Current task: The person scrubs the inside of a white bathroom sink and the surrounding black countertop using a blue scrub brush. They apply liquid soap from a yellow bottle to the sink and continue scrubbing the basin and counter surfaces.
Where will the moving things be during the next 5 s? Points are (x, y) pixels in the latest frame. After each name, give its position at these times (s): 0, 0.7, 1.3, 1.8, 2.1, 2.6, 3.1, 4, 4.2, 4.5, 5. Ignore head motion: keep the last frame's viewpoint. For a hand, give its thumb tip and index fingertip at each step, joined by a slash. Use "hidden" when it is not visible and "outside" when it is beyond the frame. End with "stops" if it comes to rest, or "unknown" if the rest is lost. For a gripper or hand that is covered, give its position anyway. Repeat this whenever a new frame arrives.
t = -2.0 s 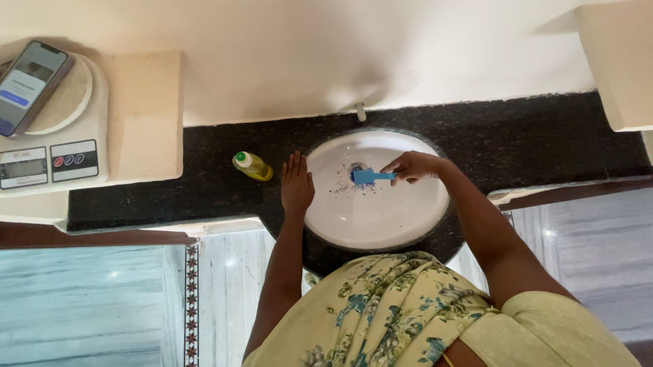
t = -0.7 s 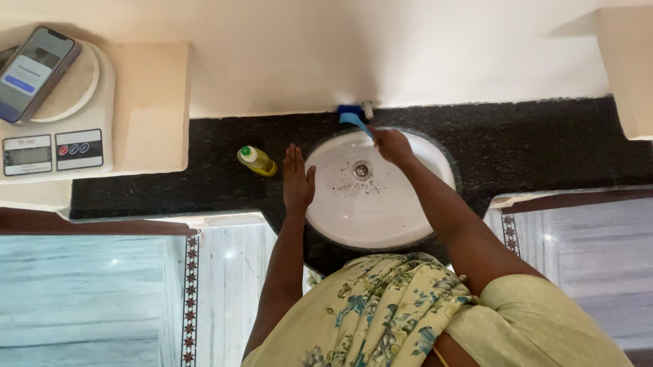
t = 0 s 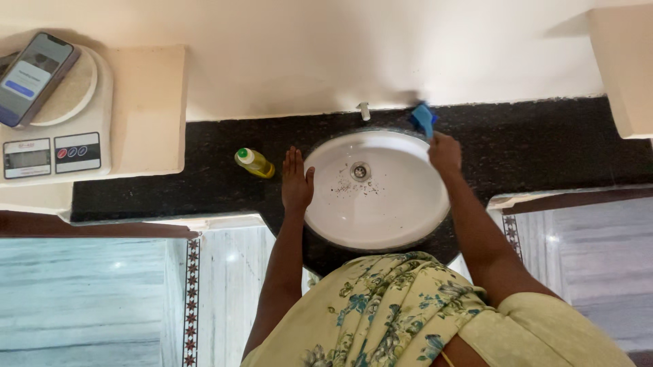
blue scrub brush: (425, 122) (359, 152) (331, 141) (334, 127) (358, 129) (308, 120) (320, 122) (326, 158) (342, 151) (349, 191) (382, 190)
left hand: (312, 167)/(297, 150) (312, 168)/(298, 151) (313, 167)/(299, 150) (311, 167)/(291, 149) (309, 165)/(291, 147) (311, 164)/(291, 146) (301, 165)/(283, 146) (299, 163)/(286, 145) (302, 162)/(291, 147) (305, 167)/(298, 150) (322, 161)/(306, 141)
right hand: (427, 139)/(427, 136) (379, 168)/(373, 165) (351, 151)/(350, 155) (348, 140)/(348, 143) (374, 148)/(373, 149) (328, 133)/(324, 132) (342, 127)/(341, 132) (350, 157)/(349, 159) (358, 166)/(357, 168) (371, 193)/(371, 199) (398, 206)/(397, 208)

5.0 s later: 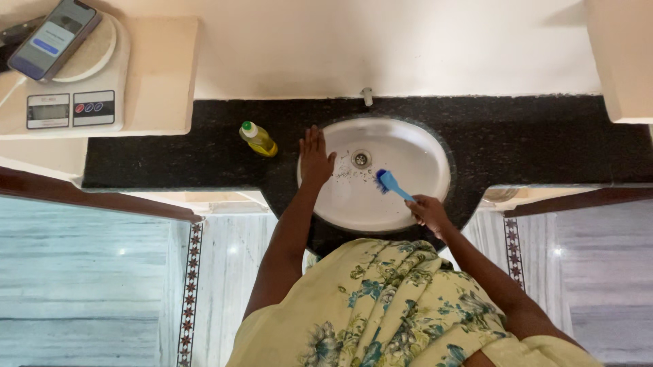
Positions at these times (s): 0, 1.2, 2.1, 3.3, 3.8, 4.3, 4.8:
blue scrub brush: (393, 186) (392, 196) (391, 194) (410, 168) (424, 110) (404, 122) (387, 129)
left hand: (335, 152)/(320, 130) (389, 139)/(382, 115) (368, 116)/(338, 102) (363, 148)/(373, 124) (337, 136)/(315, 113) (331, 141)/(316, 113) (328, 138)/(313, 111)
right hand: (408, 202)/(407, 205) (409, 214)/(410, 209) (409, 212)/(409, 205) (423, 189)/(422, 190) (423, 133)/(420, 133) (412, 144)/(409, 142) (403, 147)/(399, 147)

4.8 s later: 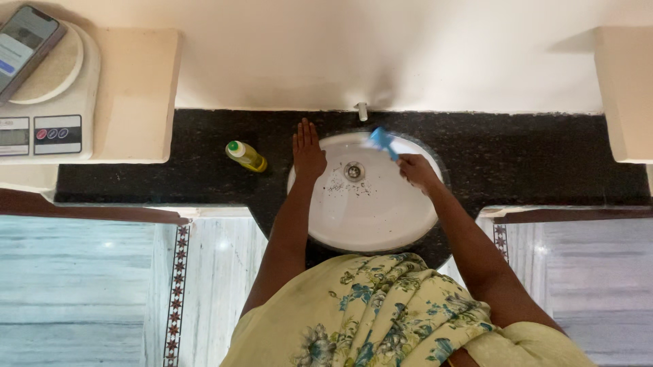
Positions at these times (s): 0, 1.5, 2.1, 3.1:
blue scrub brush: (385, 143) (327, 221) (325, 160) (339, 220)
left hand: (324, 150)/(310, 122) (297, 132)/(305, 123) (299, 172)/(299, 158) (300, 172)/(301, 159)
right hand: (401, 161)/(396, 161) (352, 214)/(354, 218) (349, 163)/(351, 163) (360, 223)/(363, 225)

